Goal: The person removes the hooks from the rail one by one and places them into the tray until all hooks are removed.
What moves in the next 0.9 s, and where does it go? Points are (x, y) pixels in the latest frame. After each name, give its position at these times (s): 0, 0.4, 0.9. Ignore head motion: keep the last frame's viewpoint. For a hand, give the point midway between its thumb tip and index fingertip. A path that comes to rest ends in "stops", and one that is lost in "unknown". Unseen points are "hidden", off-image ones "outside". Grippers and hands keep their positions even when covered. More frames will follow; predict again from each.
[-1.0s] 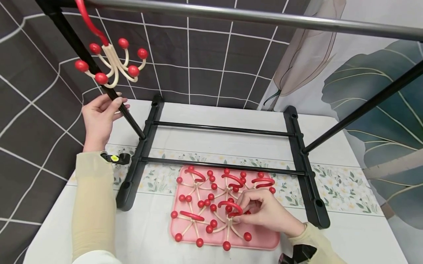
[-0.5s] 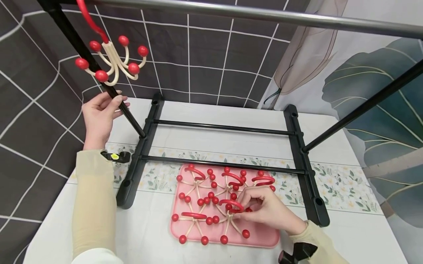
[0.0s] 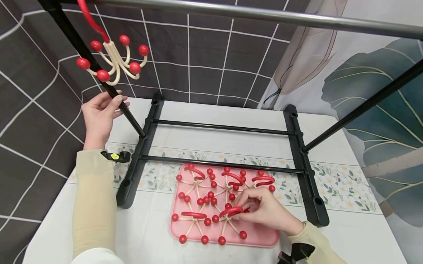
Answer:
right hand: (239, 215) (254, 191) (263, 114)

